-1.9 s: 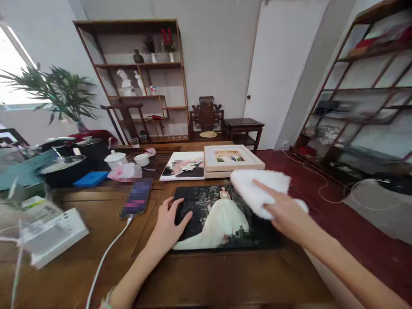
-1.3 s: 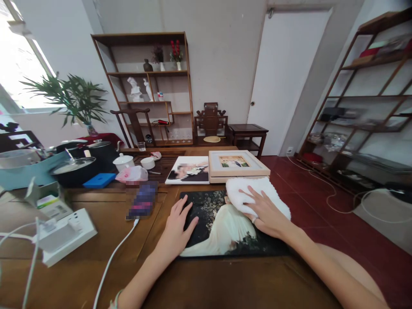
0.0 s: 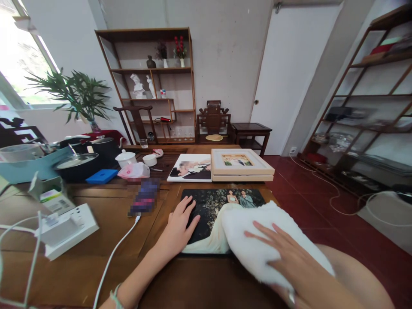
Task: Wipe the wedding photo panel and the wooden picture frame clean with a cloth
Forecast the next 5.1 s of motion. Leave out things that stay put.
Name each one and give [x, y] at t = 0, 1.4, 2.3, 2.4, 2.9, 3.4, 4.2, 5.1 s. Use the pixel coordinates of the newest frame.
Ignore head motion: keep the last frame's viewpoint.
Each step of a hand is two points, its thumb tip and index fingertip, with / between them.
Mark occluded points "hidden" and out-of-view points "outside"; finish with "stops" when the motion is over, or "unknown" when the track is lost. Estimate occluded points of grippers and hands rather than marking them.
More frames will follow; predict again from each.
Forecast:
white fluffy cloth: [272, 242] [248, 227] [240, 254] [235, 241] [228, 212] [241, 204] [268, 231] [233, 197]
right hand: [270, 281]/[259, 274] [247, 267]/[231, 260] outside/[218, 294] [219, 286]/[210, 269] [213, 241]/[204, 232] [225, 217]/[217, 209] [257, 259]/[249, 255] [221, 191]/[220, 194]

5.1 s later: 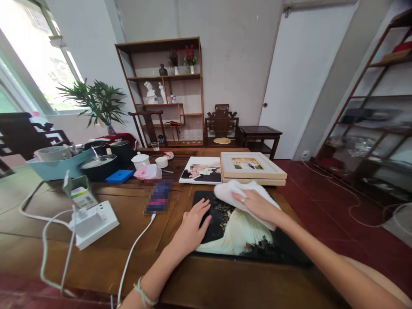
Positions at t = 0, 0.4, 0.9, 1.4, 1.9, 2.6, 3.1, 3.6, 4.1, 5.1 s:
white fluffy cloth: [246, 199] [272, 209] [267, 203] [288, 255] [271, 201] [281, 233] [273, 213] [274, 206] [283, 234] [276, 253]
right hand: [234, 193]/[233, 196] [263, 225]/[258, 221] [260, 216]/[256, 208] [287, 301]/[281, 299] [258, 209]/[253, 204] [294, 270]/[278, 266] [272, 246]/[256, 240] [262, 229]/[260, 227] [270, 269]/[263, 267] [270, 298]/[258, 293]

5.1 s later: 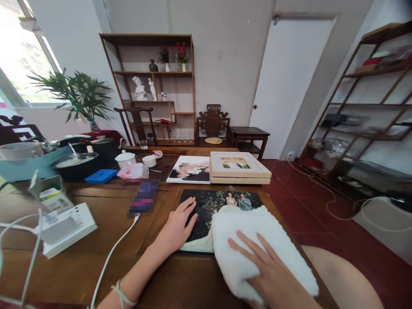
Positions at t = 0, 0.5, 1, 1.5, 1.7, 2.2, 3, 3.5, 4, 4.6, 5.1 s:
white fluffy cloth: [257, 250] [241, 198] [240, 235] [229, 217] [238, 248] [235, 203] [271, 232] [218, 197] [237, 198] [261, 201] [263, 212]
right hand: [250, 294]/[239, 290] [223, 211]/[219, 204] [228, 274]/[217, 267] [208, 238]/[205, 231] [221, 305]/[210, 286] [218, 212]/[213, 205] [256, 257]/[248, 248] [199, 190]/[204, 198] [221, 198]/[221, 199] [248, 215]/[245, 213] [254, 231]/[250, 228]

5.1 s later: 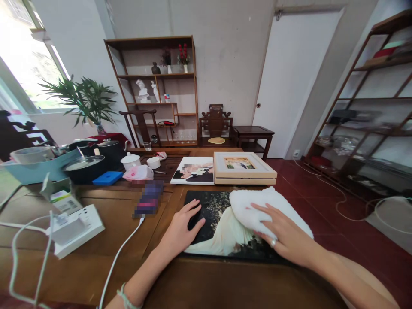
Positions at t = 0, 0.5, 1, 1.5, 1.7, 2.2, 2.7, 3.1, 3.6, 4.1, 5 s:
white fluffy cloth: [269, 213] [264, 227] [258, 200] [270, 253] [260, 225] [257, 224] [249, 199] [240, 254] [233, 200] [263, 221] [256, 228]
right hand: [260, 233]/[256, 230] [262, 267]/[250, 265] [241, 216]/[240, 212] [261, 308]/[264, 307] [250, 258]/[250, 256] [248, 260]/[239, 255] [234, 212]/[230, 207] [224, 308]/[220, 300] [216, 215]/[210, 207] [247, 239]/[240, 234] [244, 254]/[236, 244]

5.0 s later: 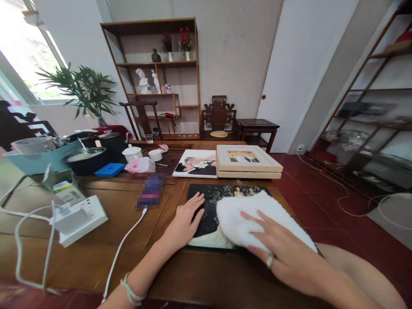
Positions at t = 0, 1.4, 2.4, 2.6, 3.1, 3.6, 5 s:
white fluffy cloth: [261, 222] [272, 235] [265, 212] [258, 190] [286, 259] [251, 189] [262, 250]
right hand: [248, 248]/[240, 237] [276, 278]/[263, 263] [253, 236]/[250, 235] [243, 203]/[241, 201] outside [237, 198]/[231, 191] [247, 303]/[241, 296]

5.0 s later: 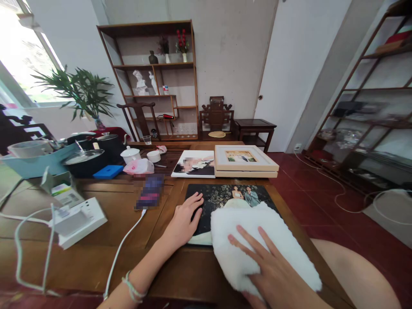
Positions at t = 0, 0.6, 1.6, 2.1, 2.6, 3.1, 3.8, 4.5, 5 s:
white fluffy cloth: [259, 246] [234, 194] [224, 219] [260, 211] [204, 187] [261, 190] [261, 201] [279, 253] [257, 191]
left hand: [200, 210]/[207, 202] [200, 210]/[206, 202] [197, 200]/[199, 190] [203, 213]/[208, 203] [203, 213]/[208, 202] [202, 211]/[204, 196] stops
right hand: [246, 298]/[240, 291] [214, 203]/[212, 196] [211, 260]/[202, 248] [248, 231]/[241, 222] [192, 188]/[195, 193] [253, 195]/[250, 189] [251, 218]/[246, 215] [277, 302]/[274, 307] [244, 202]/[238, 196]

